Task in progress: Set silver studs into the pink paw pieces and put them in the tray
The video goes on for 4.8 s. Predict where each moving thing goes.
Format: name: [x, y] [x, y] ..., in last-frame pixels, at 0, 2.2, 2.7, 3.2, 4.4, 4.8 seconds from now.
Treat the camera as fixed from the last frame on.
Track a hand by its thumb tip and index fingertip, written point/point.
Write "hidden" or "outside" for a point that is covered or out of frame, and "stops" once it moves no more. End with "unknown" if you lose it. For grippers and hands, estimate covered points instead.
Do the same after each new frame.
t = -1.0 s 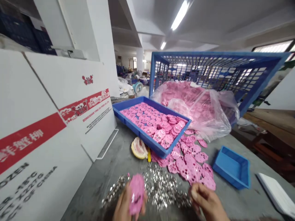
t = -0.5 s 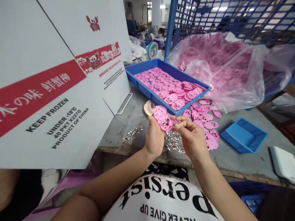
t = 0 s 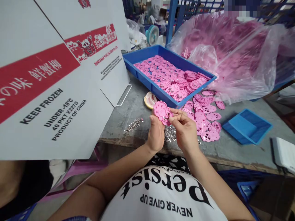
pink plastic paw piece: [163, 113] [182, 66] [189, 72] hidden hidden hidden
pink plastic paw piece: hidden hidden hidden hidden [163, 148] [148, 141]
left hand: [149, 113]/[166, 101] [186, 61]/[183, 63] [192, 65]/[190, 66] [192, 57]/[190, 54] [166, 145]/[166, 147] [152, 143]/[152, 139]

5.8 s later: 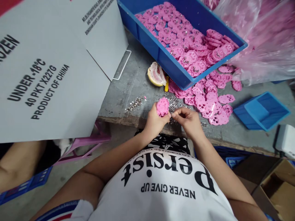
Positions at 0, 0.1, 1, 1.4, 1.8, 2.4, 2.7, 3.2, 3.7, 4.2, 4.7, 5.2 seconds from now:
pink plastic paw piece: [163, 108] [162, 108] [165, 116] [157, 112] [158, 112] [162, 109] [160, 108] [163, 116] [165, 113] [165, 115] [157, 110] [156, 112]
small silver stud: hidden hidden hidden hidden [178, 110] [171, 114] [171, 115] [170, 118] [173, 115] [171, 115] hidden hidden
left hand: [172, 113]/[165, 108] [171, 110]/[166, 108] [155, 101]/[174, 113] [148, 99]/[163, 109] [157, 102]/[161, 109] [174, 114]/[165, 109] [170, 115]/[164, 109] [171, 114]/[169, 115] [173, 122]/[168, 105] [174, 125]/[168, 107] [163, 117]/[159, 100] [165, 122]/[159, 103]
right hand: [172, 114]/[174, 117] [173, 113]/[175, 116] [166, 117]/[170, 121] [175, 113]/[174, 114] [178, 108]/[179, 111] [170, 112]/[173, 116] [170, 113]/[172, 115] [173, 117]/[172, 120] [174, 114]/[175, 120] [172, 115]/[173, 120] [173, 111]/[173, 113] [165, 113]/[165, 113]

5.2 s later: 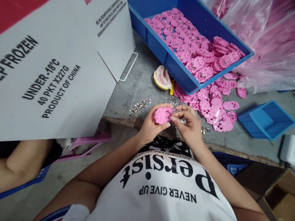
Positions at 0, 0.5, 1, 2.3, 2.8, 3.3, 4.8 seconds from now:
pink plastic paw piece: [163, 115] [169, 121] [155, 109] [147, 110] [164, 114] [161, 108] [148, 102]
yellow-handled tool: [172, 87] [172, 87] [172, 88] [181, 98] [184, 123] hidden [187, 115]
left hand: [172, 126]/[167, 107] [176, 130]/[178, 113] [165, 118]/[157, 101] [157, 116]/[150, 102] [168, 120]/[172, 106] [173, 119]/[166, 102] [157, 106]/[148, 93]
right hand: [172, 117]/[172, 118] [170, 120]/[173, 122] [171, 98]/[171, 94] [184, 103]/[184, 99] [184, 130]/[179, 124] unknown

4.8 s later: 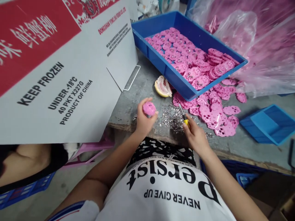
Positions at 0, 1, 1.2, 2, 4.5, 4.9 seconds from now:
pink plastic paw piece: [149, 109] [154, 123] [156, 123] [150, 123] [158, 117] [167, 115]
yellow-handled tool: [186, 120] [241, 134] [241, 135] [242, 139] stops
left hand: [158, 112]/[150, 101] [157, 122]/[161, 117] [158, 122]/[162, 118] [152, 120]/[155, 118] [163, 117]/[163, 113] [178, 120]/[173, 115]
right hand: [183, 123]/[183, 114] [240, 135]/[244, 129] [238, 135]/[245, 129] [170, 119]/[169, 120] [175, 112]/[173, 113] [173, 115]/[176, 120]

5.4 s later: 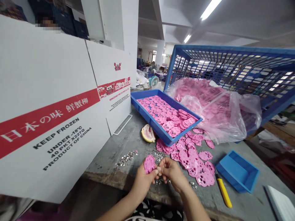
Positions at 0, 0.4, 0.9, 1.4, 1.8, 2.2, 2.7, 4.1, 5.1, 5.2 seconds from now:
pink plastic paw piece: [150, 165] [149, 163] [146, 156] [150, 159] [149, 160] [148, 160] [148, 162] [128, 180] [125, 166] [126, 164]
small silver stud: [159, 168] [158, 166] [156, 161] [156, 160] [156, 162] [155, 164] [152, 165] hidden hidden hidden
left hand: [160, 169]/[156, 164] [158, 166]/[156, 160] [156, 157]/[153, 152] [146, 151]/[152, 148] [145, 153]/[151, 147] [148, 160]/[150, 148] [145, 165]/[147, 150] [130, 181]/[133, 175] [132, 166]/[129, 161] [134, 164]/[130, 160]
right hand: [155, 167]/[161, 168] [157, 165]/[159, 168] [155, 160]/[157, 163] [154, 160]/[157, 165] [155, 162]/[157, 166] [155, 163]/[156, 167] [151, 165]/[152, 168] [136, 151]/[134, 150] [134, 154]/[139, 157] [134, 156]/[139, 158]

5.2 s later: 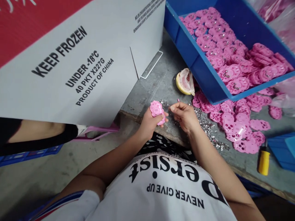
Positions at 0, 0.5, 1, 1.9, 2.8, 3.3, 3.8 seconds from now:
pink plastic paw piece: [158, 113] [160, 112] [161, 114] [174, 115] [174, 117] [181, 122] [183, 124]
small silver stud: [169, 109] [170, 114] [172, 118] [185, 120] [184, 123] [189, 123] hidden
left hand: [167, 115]/[162, 109] [173, 115]/[165, 110] [176, 118]/[167, 114] [186, 122]/[178, 114] [186, 124]/[178, 116] [186, 130]/[185, 116] [186, 131]/[189, 119]
right hand: [169, 107]/[172, 110] [170, 114]/[172, 115] [174, 120]/[171, 121] [188, 119]/[186, 123] [185, 123]/[184, 126] [189, 123]/[189, 128] [188, 125]/[189, 131]

